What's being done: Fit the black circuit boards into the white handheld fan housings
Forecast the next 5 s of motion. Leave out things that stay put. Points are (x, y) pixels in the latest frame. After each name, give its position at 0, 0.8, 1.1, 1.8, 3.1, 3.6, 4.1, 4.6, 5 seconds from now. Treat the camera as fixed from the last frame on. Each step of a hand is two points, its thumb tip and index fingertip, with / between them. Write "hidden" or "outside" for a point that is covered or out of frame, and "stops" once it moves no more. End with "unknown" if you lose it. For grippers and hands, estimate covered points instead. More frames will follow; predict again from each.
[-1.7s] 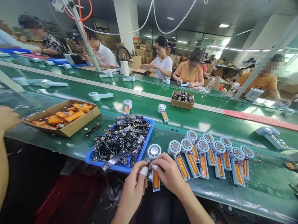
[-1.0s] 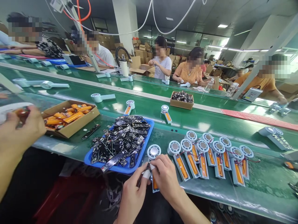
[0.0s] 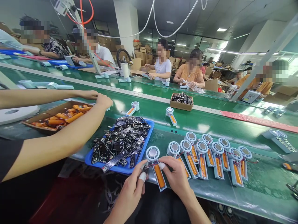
pale handheld fan housing with orange battery: (156, 166) (156, 167) (155, 167) (155, 167) (154, 168) (151, 166) (153, 173) (153, 168) (155, 163)
black circuit board: (144, 169) (145, 168) (143, 169) (144, 173) (168, 176) (155, 184) (153, 185) (157, 182) (159, 174)
left hand: (143, 173)/(147, 160) (143, 171)/(146, 164) (144, 172)/(147, 166) (146, 174)/(151, 167) (159, 167)/(158, 159) (153, 165)/(149, 158) (149, 170)/(153, 160) (155, 168)/(151, 160) (153, 164)/(151, 157)
right hand: (161, 163)/(156, 163) (153, 164)/(149, 164) (152, 165)/(149, 166) (156, 165)/(150, 167) (163, 167)/(164, 159) (161, 182)/(162, 183) (154, 175)/(162, 188) (156, 181)/(158, 172) (161, 177)/(158, 161)

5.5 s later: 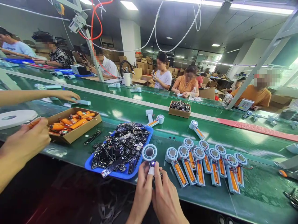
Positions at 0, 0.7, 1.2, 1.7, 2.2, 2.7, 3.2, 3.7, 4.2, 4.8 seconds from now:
pale handheld fan housing with orange battery: (151, 164) (153, 162) (157, 157) (154, 156) stops
black circuit board: (153, 166) (154, 164) (157, 161) (151, 163) stops
pale handheld fan housing with orange battery: (176, 166) (176, 166) (176, 166) (177, 166) (175, 161) (174, 172) (173, 171) (172, 170) stops
black circuit board: hidden hidden hidden (105, 166) (160, 173) (141, 183) (154, 178) (157, 177) (163, 173) (160, 175)
left hand: (151, 167)/(149, 161) (152, 166)/(151, 163) (124, 164)/(126, 163) (106, 166)/(101, 165) (169, 175)/(167, 174) (142, 183)/(143, 179) (156, 178)/(157, 181) (161, 177)/(161, 172) (161, 177)/(168, 169) (163, 177)/(169, 168)
right hand: (159, 185)/(154, 162) (160, 178)/(154, 162) (163, 172)/(161, 155) (183, 171)/(178, 167) (177, 170)/(171, 170) (174, 175)/(164, 172) (172, 174)/(166, 174) (175, 175)/(167, 173) (170, 174)/(168, 177) (170, 172)/(167, 174)

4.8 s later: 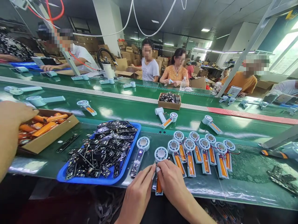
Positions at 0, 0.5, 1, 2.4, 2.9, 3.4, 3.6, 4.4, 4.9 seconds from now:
black circuit board: (148, 174) (145, 175) hidden (146, 176) (143, 181) (146, 178) (146, 178) (143, 180) (141, 178)
left hand: (150, 176)/(157, 165) (148, 174)/(153, 166) (147, 176)/(155, 166) (145, 178)/(149, 171) (149, 178)/(153, 178) (149, 177)/(149, 166) (147, 179)/(149, 169) (145, 182)/(149, 172) (146, 177)/(152, 171)
right hand: (160, 168)/(156, 171) (161, 172)/(153, 172) (161, 169)/(157, 172) (157, 168)/(150, 170) (154, 170)/(147, 172) (160, 169)/(152, 169) (159, 168)/(152, 169) (154, 170)/(153, 171) (156, 170)/(149, 170)

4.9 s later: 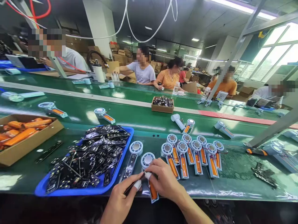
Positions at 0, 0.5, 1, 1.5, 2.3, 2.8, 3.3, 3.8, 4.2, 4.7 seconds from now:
pale handheld fan housing with orange battery: (150, 174) (151, 174) (151, 174) (149, 171) (150, 176) (150, 178) (147, 180) (144, 178) (147, 180) (147, 179)
black circuit board: (134, 184) (138, 181) (141, 180) (142, 179) (141, 181) (161, 192) (162, 193) (161, 179) (153, 196) (153, 187)
left hand: (140, 181)/(145, 175) (135, 185)/(142, 168) (134, 189)/(145, 172) (138, 188)/(144, 177) (140, 184)/(148, 175) (150, 181)/(154, 178) (150, 178)/(152, 174) (145, 181)/(143, 172) (145, 180)/(147, 171) (147, 183)/(147, 172)
right hand: (150, 173)/(142, 174) (158, 182)/(149, 187) (151, 171)/(146, 172) (150, 176)/(144, 178) (147, 173)/(141, 176) (151, 181)/(148, 180) (161, 168)/(158, 171) (160, 178)/(155, 177) (155, 202)/(160, 205) (150, 181)/(155, 200)

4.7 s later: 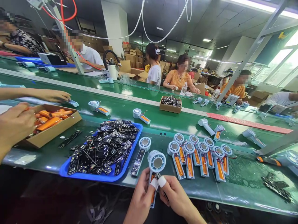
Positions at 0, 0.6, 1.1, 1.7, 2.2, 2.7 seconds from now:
pale handheld fan housing with orange battery: (154, 175) (153, 171) (152, 168) (152, 168) (154, 166) (158, 159)
black circuit board: (160, 182) (160, 178) (155, 172) (155, 170) (155, 168) (158, 162)
left hand: (154, 178)/(154, 168) (150, 174)/(150, 164) (153, 172)/(149, 164) (150, 173)/(148, 164) (153, 171)/(153, 164) (140, 162)/(142, 158)
right hand: (159, 176)/(162, 195) (160, 187)/(159, 170) (159, 187)/(156, 167) (158, 186)/(154, 165) (157, 192)/(155, 164) (157, 172)/(158, 159)

